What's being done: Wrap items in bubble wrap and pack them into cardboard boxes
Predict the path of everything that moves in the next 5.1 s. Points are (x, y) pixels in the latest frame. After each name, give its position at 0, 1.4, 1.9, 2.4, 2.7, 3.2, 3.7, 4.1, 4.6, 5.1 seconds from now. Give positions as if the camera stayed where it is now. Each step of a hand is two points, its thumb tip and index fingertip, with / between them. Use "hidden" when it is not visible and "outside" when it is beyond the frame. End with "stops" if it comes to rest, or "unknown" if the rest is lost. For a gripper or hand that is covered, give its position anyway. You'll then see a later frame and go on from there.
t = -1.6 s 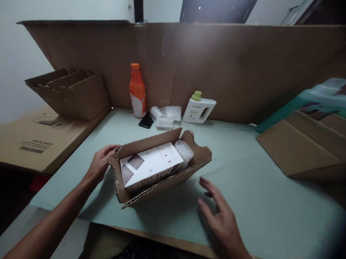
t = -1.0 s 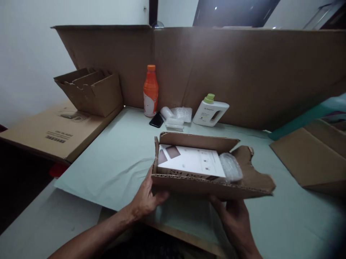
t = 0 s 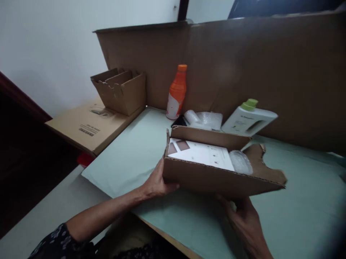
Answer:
cardboard box with white carton inside: (214, 164) (87, 104) (81, 101) (91, 105) (97, 107) (106, 111) stops
cardboard box with red snack bags: outside outside outside outside outside hidden (263, 201) (267, 169) (249, 171) (247, 168)
bubble wrap strip: (192, 118) (192, 118) (192, 118) (192, 118) (192, 118) (192, 118) (192, 118) (192, 118) (196, 119) (178, 126)
left hand: (178, 186)/(174, 158) (92, 126)/(79, 117) (88, 128)/(85, 123) unknown
right hand: (217, 191)/(222, 189) (111, 119)/(112, 108) (128, 146)/(124, 139) outside outside outside (260, 233)/(253, 218) (256, 200)/(257, 197) (250, 201)/(246, 196) (251, 198)/(247, 196)

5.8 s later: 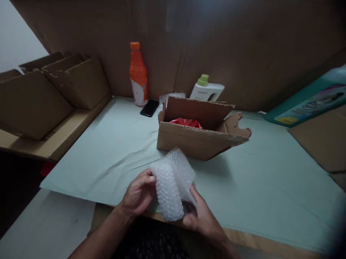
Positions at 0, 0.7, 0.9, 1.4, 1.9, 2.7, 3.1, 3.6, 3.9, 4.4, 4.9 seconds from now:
cardboard box with red snack bags: (197, 131) (197, 131) (197, 131) (200, 126) (187, 108) stops
bubble wrap strip: (173, 183) (189, 174) (182, 190) (178, 187) (178, 187) (178, 185) (174, 177) (172, 175) (174, 175) (175, 174) (177, 175)
left hand: (156, 179)/(159, 176) (170, 181)/(169, 162) (173, 185)/(176, 176) (164, 147)/(160, 132) unknown
right hand: (183, 212)/(173, 176) (205, 167)/(204, 162) (196, 159)/(195, 157) (213, 154)/(217, 154) (201, 130)/(203, 124) (189, 145)/(189, 145) (181, 138)/(181, 140) (181, 136)/(181, 133) (180, 172)/(176, 167) (181, 177)/(178, 174) (194, 194)/(181, 182)

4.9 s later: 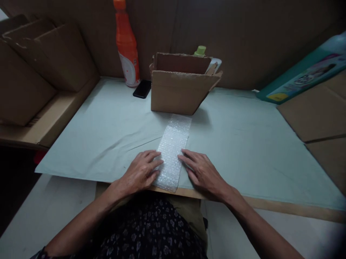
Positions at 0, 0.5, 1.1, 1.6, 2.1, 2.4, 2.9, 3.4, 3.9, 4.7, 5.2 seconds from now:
bubble wrap strip: (173, 153) (166, 154) (165, 148) (165, 147) (165, 146) (168, 144) (168, 142) (171, 146) (171, 150) (172, 140) (181, 136)
left hand: (157, 171)/(163, 164) (151, 180)/(160, 171) (144, 180)/(158, 157) (156, 160)/(156, 144) (158, 164)/(164, 155) (158, 163)/(162, 152) (160, 161)/(163, 150) (159, 150)/(162, 142) (158, 165)/(166, 157) (166, 140)/(161, 131) (169, 114)/(167, 90)
right hand: (188, 167)/(176, 158) (185, 186)/(172, 178) (180, 165)/(172, 165) (183, 169)/(179, 162) (175, 172)/(169, 172) (174, 160)/(170, 160) (172, 162)/(167, 158) (174, 164)/(170, 157) (174, 168)/(170, 159) (178, 144)/(176, 138) (184, 139)/(179, 141)

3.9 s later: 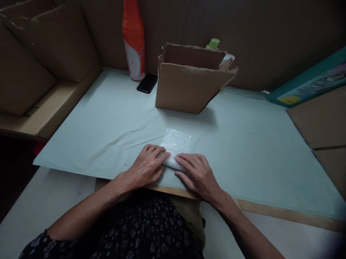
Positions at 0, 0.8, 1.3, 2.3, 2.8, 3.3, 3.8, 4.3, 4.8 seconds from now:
cardboard box with red snack bags: (191, 79) (191, 79) (191, 79) (185, 121) (187, 123) (185, 121) (186, 116) (150, 97) (24, 79)
bubble wrap strip: (175, 150) (177, 139) (186, 136) (247, 114) (222, 117) (204, 120) (206, 114) (165, 92) (33, 52)
left hand: (161, 164)/(170, 156) (171, 139)/(165, 129) (177, 111)/(177, 84) (153, 131)/(163, 134) (155, 132)/(162, 137) (131, 143)/(122, 118) (153, 135)/(144, 122) (118, 127)/(108, 114) (29, 110)/outside
right hand: (177, 168)/(174, 159) (183, 143)/(181, 137) (191, 139)/(184, 141) (242, 123)/(251, 120) (186, 115)/(192, 118) (268, 135)/(264, 130) (195, 138)/(202, 136) (161, 118)/(168, 116) (69, 81)/(67, 68)

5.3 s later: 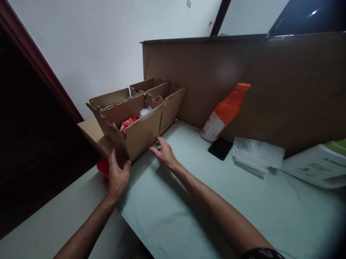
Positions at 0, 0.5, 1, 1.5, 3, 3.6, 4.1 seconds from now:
cardboard box with red snack bags: (135, 129) (144, 136) stops
bubble wrap strip: (250, 160) (250, 160) (250, 160) (250, 160) hidden (217, 217) outside
left hand: (130, 160)/(117, 146) (205, 242)/(212, 229) unknown
right hand: (151, 148)/(152, 138) (252, 247)/(247, 230) unknown

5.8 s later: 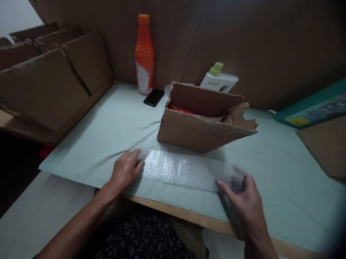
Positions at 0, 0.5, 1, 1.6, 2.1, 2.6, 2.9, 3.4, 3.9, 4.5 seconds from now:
cardboard box with red and pink packets: (201, 120) (204, 119) (200, 119) (201, 110) stops
bubble wrap strip: (187, 171) (180, 170) (180, 170) (180, 170) (180, 170) (180, 170) (182, 176) (184, 194) (177, 191) (179, 166)
left hand: (144, 160)/(142, 152) (167, 138)/(165, 119) (163, 134)/(164, 124) (160, 178)/(165, 161) (155, 135)/(152, 117) (162, 132)/(162, 117) (141, 160)/(140, 157) (170, 135)/(177, 131) (158, 198)/(178, 188) (163, 175)/(167, 156)
right hand: (223, 177)/(235, 167) (208, 145)/(214, 140) (204, 146)/(207, 146) (185, 178)/(182, 163) (210, 151)/(216, 138) (209, 148)/(209, 140) (223, 179)/(226, 180) (204, 244)/(205, 211) outside/(182, 239) (186, 206)/(183, 192)

